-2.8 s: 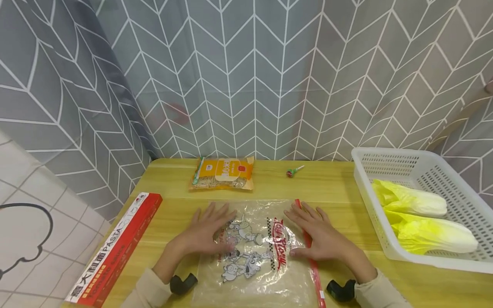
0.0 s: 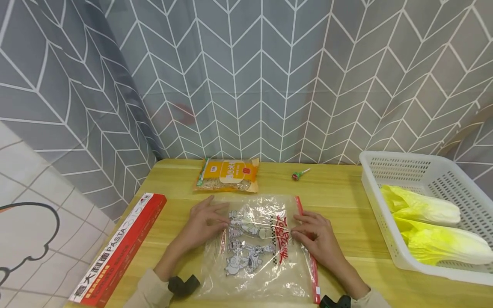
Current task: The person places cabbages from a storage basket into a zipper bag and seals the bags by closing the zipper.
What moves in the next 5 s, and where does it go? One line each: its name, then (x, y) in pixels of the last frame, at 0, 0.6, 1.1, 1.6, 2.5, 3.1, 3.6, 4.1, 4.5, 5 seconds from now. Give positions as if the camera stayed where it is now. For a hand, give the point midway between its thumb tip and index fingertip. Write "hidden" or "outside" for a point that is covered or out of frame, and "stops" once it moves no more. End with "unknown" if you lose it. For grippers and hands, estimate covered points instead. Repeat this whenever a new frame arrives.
clear Toy Story zipper bag with red seal: (259, 244) (247, 222) (240, 219) (239, 218) (228, 214) (229, 208) (225, 192) (224, 190) stops
left hand: (226, 227) (220, 199) (221, 199) (247, 235) (260, 234) (257, 239) (244, 229) (248, 224) (249, 226) (244, 207)
right hand: (291, 235) (278, 215) (268, 212) (282, 218) (272, 225) (271, 226) (270, 227) (270, 226) (266, 226) (262, 225)

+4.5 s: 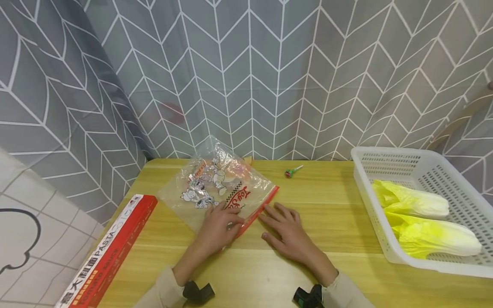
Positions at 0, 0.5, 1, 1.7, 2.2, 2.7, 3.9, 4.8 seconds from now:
left hand: (241, 225) (236, 207) (234, 216) (226, 198) (227, 206) (227, 204) (227, 208) (227, 208)
right hand: (259, 225) (255, 224) (253, 224) (255, 223) (256, 223) (257, 222) (292, 210) (360, 184)

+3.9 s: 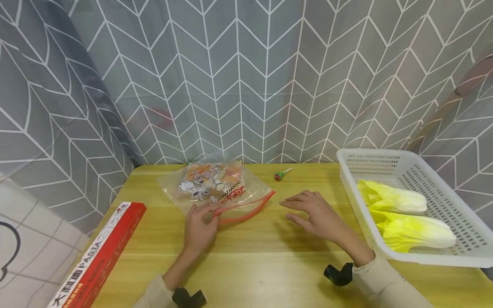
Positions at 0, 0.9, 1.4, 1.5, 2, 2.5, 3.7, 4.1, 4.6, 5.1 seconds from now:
right hand: (282, 211) (346, 184) (374, 177) (378, 177) (389, 182) (396, 192) stops

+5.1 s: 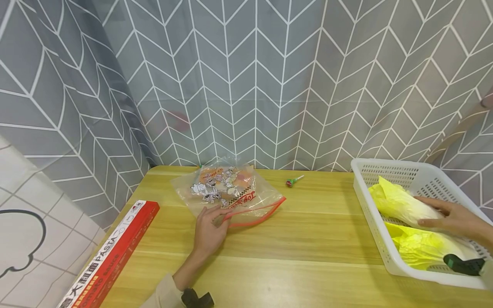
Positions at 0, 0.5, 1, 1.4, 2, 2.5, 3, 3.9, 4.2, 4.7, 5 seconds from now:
yellow-white napa cabbage: (407, 206) (410, 199) (415, 184) (404, 172) (343, 170) (313, 176) (284, 190) (261, 216) (264, 216) stops
left hand: (230, 215) (229, 216) (229, 215) (227, 214) (227, 213) (227, 213) (227, 213) (225, 211) (224, 208) (219, 203) (223, 203)
right hand: (416, 203) (427, 196) (435, 183) (423, 175) (362, 173) (328, 178) (301, 191) (279, 215) (282, 215) (278, 218) (277, 217)

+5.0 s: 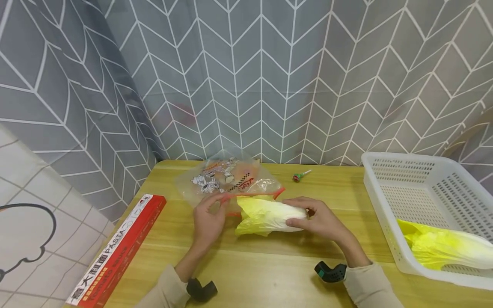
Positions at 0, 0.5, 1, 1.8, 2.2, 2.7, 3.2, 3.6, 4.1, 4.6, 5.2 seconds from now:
clear Toy Story zipper bag with red seal: (228, 181) (226, 178) (221, 180) (222, 180) (221, 180) (219, 183) (218, 181) (225, 180) (225, 183) (225, 179) (222, 182)
yellow-white napa cabbage: (270, 216) (274, 199) (268, 199) (267, 199) (264, 196) (257, 204) (257, 196) (261, 190) (257, 199) (259, 189) (254, 197)
left hand: (228, 198) (229, 199) (227, 198) (228, 197) (228, 197) (229, 197) (228, 198) (234, 201) (234, 202) (232, 205) (236, 208)
right hand: (283, 212) (291, 197) (284, 201) (282, 200) (279, 200) (268, 211) (270, 209) (274, 204) (271, 209) (276, 203) (269, 209)

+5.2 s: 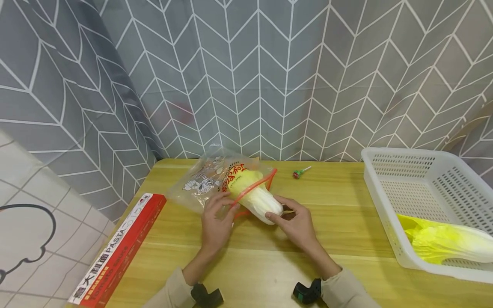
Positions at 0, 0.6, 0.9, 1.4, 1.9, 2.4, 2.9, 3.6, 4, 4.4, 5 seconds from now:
clear Toy Story zipper bag with red seal: (221, 181) (225, 177) (244, 169) (244, 171) (242, 171) (238, 172) (238, 171) (232, 173) (221, 185) stops
yellow-white napa cabbage: (253, 194) (251, 187) (267, 183) (252, 184) (252, 184) (242, 180) (237, 176) (229, 180) (221, 194) stops
left hand: (236, 205) (242, 210) (243, 210) (243, 211) (243, 210) (243, 210) (245, 211) (242, 209) stops
right hand: (268, 207) (267, 201) (282, 198) (265, 203) (261, 206) (252, 204) (249, 198) (244, 205) (239, 210) (239, 209) (252, 211)

